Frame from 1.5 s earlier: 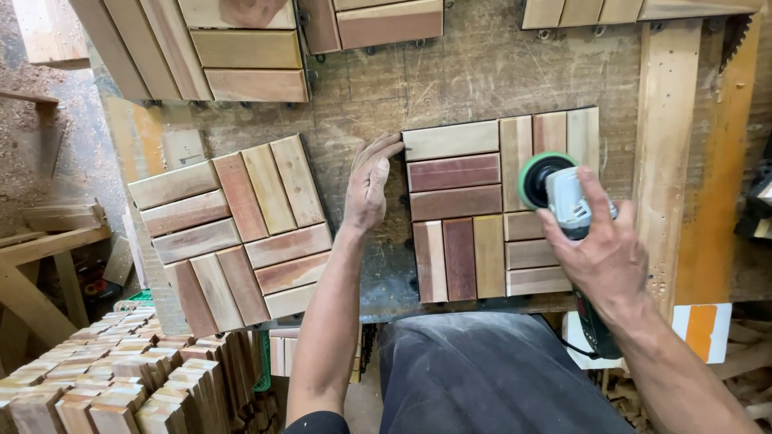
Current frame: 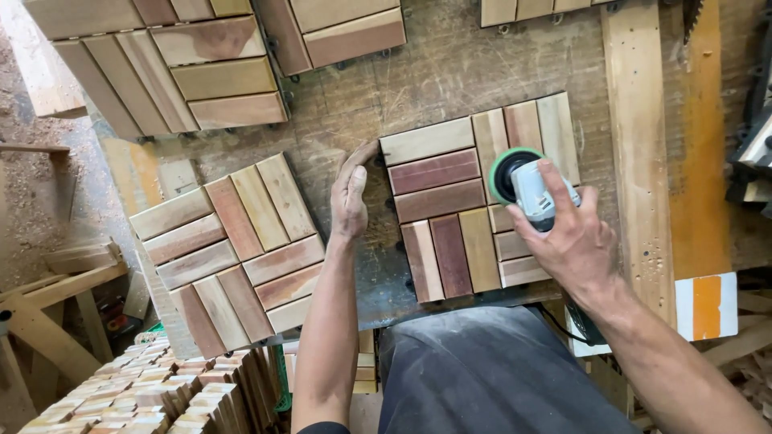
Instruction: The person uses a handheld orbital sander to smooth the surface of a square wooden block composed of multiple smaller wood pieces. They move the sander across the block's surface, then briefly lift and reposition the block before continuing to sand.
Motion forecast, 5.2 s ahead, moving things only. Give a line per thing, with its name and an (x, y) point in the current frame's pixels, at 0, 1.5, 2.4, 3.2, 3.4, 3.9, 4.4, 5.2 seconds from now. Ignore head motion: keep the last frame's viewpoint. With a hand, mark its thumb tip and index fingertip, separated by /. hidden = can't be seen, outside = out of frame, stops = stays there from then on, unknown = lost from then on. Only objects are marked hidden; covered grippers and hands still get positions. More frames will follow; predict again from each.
handheld sander with green pad: (538, 197) (486, 173) (507, 162) (432, 178) (477, 172) (580, 172) (533, 150) (570, 191)
left hand: (360, 166)/(376, 144) (360, 169)/(374, 145) (356, 169)/(370, 143) (368, 173)/(374, 145) (416, 189)/(400, 149) (479, 137)/(460, 87) (457, 167)/(423, 130) (468, 116)/(461, 118)
right hand: (516, 212)/(547, 162) (467, 195)/(494, 142) (487, 184)/(515, 129) (416, 204)/(430, 149) (457, 198)/(478, 141) (554, 197)/(591, 139) (509, 179)/(534, 122) (547, 218)/(577, 160)

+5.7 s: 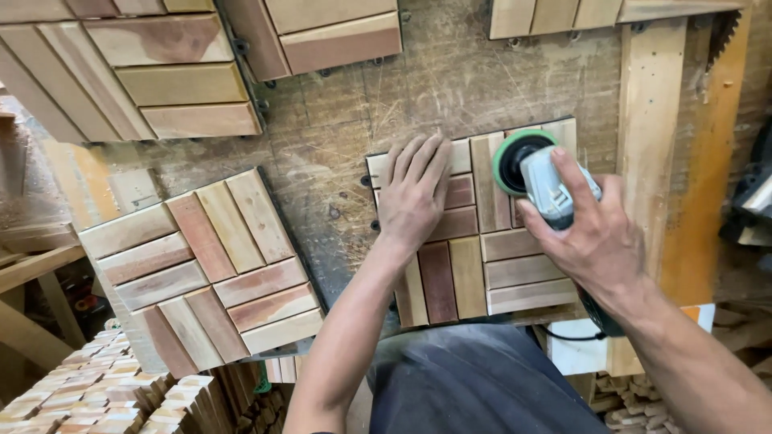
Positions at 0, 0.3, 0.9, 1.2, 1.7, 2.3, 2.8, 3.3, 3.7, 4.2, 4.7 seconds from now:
handheld sander with green pad: (548, 186) (514, 145) (558, 242) (576, 237) (581, 205) (584, 203) (566, 232) (574, 190) (553, 164) (543, 160) (582, 216)
left hand: (451, 166)/(449, 147) (441, 204)/(426, 170) (469, 146)/(465, 137) (466, 139)/(464, 136) (476, 153)/(481, 138) (503, 146)/(504, 137) (499, 132)/(500, 131) (493, 108)/(491, 111) (469, 94)/(476, 83) (472, 97)/(478, 86) (489, 151)/(508, 132)
right hand: (522, 213)/(556, 157) (491, 168)/(523, 104) (530, 272)/(562, 218) (546, 264)/(583, 211) (554, 233)/(593, 176) (553, 235)/(595, 177) (539, 261)/(575, 208) (544, 217)/(583, 160) (526, 194)/(562, 132) (517, 188)/(553, 126) (548, 242)/(592, 187)

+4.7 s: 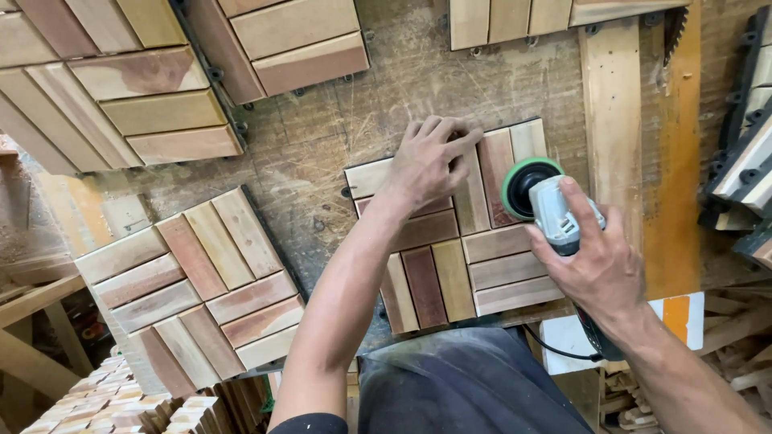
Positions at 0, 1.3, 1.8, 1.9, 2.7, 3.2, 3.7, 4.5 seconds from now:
handheld sander with green pad: (557, 212) (532, 244) (503, 239) (524, 213) (454, 196) (379, 193) (368, 181) (520, 184)
left hand: (466, 156)/(482, 136) (456, 167)/(475, 130) (431, 193)/(400, 155) (433, 205)/(393, 165) (437, 289)/(402, 252) (419, 271)/(378, 244) (414, 270)/(376, 244) (425, 228)/(382, 196)
right hand: (528, 240)/(564, 184) (508, 270)/(541, 217) (485, 258)/(511, 207) (501, 239)/(533, 185) (430, 228)/(445, 172) (369, 216)/(365, 166) (357, 206)/(353, 151) (495, 209)/(519, 152)

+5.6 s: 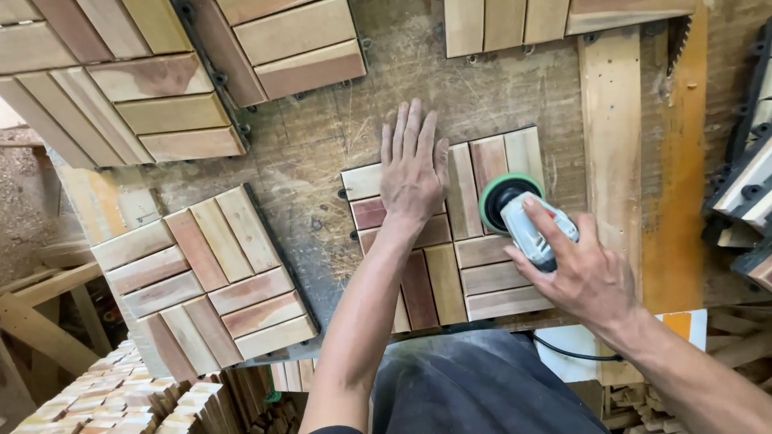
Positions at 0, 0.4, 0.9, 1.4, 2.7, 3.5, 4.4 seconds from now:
handheld sander with green pad: (532, 227) (526, 223) (514, 231) (557, 169) (550, 140) (541, 177) (495, 148)
left hand: (445, 140)/(434, 109) (443, 140)/(434, 112) (445, 139)/(433, 113) (446, 139)/(435, 116) (444, 139)/(438, 123) (440, 143)/(437, 124) (406, 237)/(372, 205)
right hand: (509, 257)/(528, 199) (506, 253)/(525, 196) (504, 258)/(512, 210) (535, 189)/(563, 135) (529, 169)/(553, 109) (516, 208)/(545, 148) (469, 176)/(507, 110)

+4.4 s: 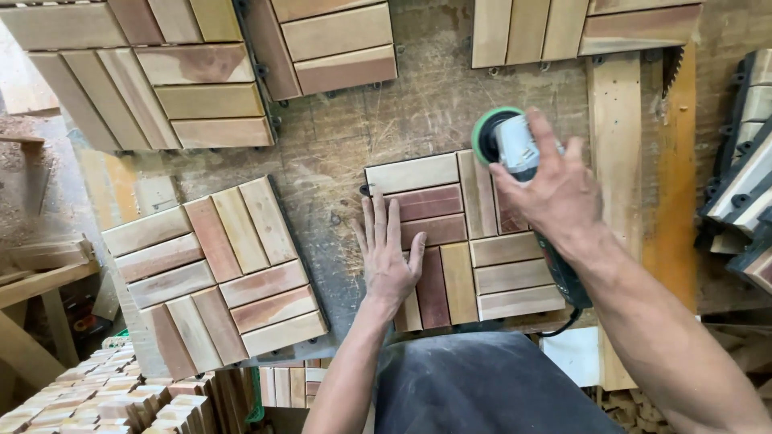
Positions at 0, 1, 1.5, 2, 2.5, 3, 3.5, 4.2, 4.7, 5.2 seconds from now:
handheld sander with green pad: (519, 147) (546, 223) (563, 165) (483, 151) (399, 207) (418, 212) (517, 226) (567, 164) (509, 227) (469, 226)
left hand: (424, 234)/(395, 200) (432, 199)/(417, 160) (413, 176)/(406, 150) (404, 190)/(369, 162) (355, 251)/(330, 229) (355, 249)/(328, 228) (406, 239)/(375, 211) (474, 187)/(465, 145) (438, 196)/(410, 161) (427, 244)/(389, 205)
right hand: (493, 172)/(531, 113) (518, 249)/(557, 190) (538, 179)/(580, 130) (464, 172)/(492, 117) (389, 232)/(388, 180) (406, 236)/(408, 181) (498, 249)/(517, 192) (541, 181)/(573, 138) (493, 252)/(504, 203) (457, 249)/(461, 198)

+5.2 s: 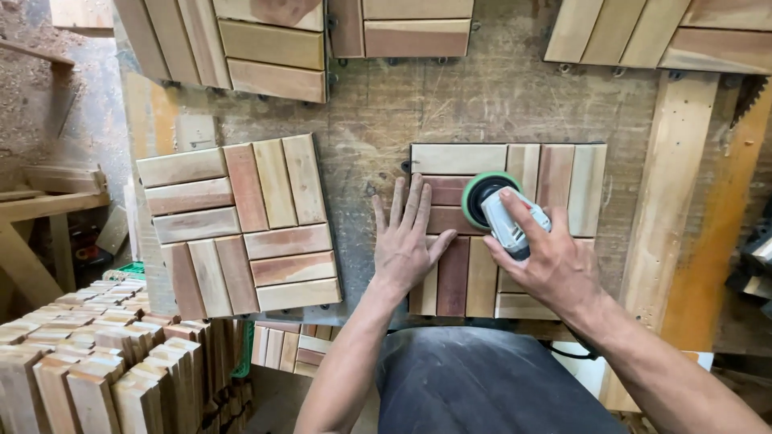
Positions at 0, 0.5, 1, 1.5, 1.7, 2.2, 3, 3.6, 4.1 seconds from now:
handheld sander with green pad: (510, 221) (467, 202) (462, 186) (586, 176) (633, 172) (608, 264) (515, 152) (434, 163) (596, 161)
left hand: (459, 231)/(429, 185) (417, 221)/(398, 181) (405, 211)/(378, 179) (487, 204)/(466, 155) (510, 190)/(496, 136) (527, 174)/(520, 128) (433, 194)/(407, 160) (423, 222)/(393, 191) (479, 198)/(462, 155)
right hand: (493, 241)/(509, 190) (450, 226)/(461, 176) (446, 209)/(456, 159) (560, 193)/(596, 146) (598, 183)/(650, 135) (577, 276)/(623, 237) (491, 172)/(519, 121) (417, 182)/(427, 133) (570, 176)/(611, 128)

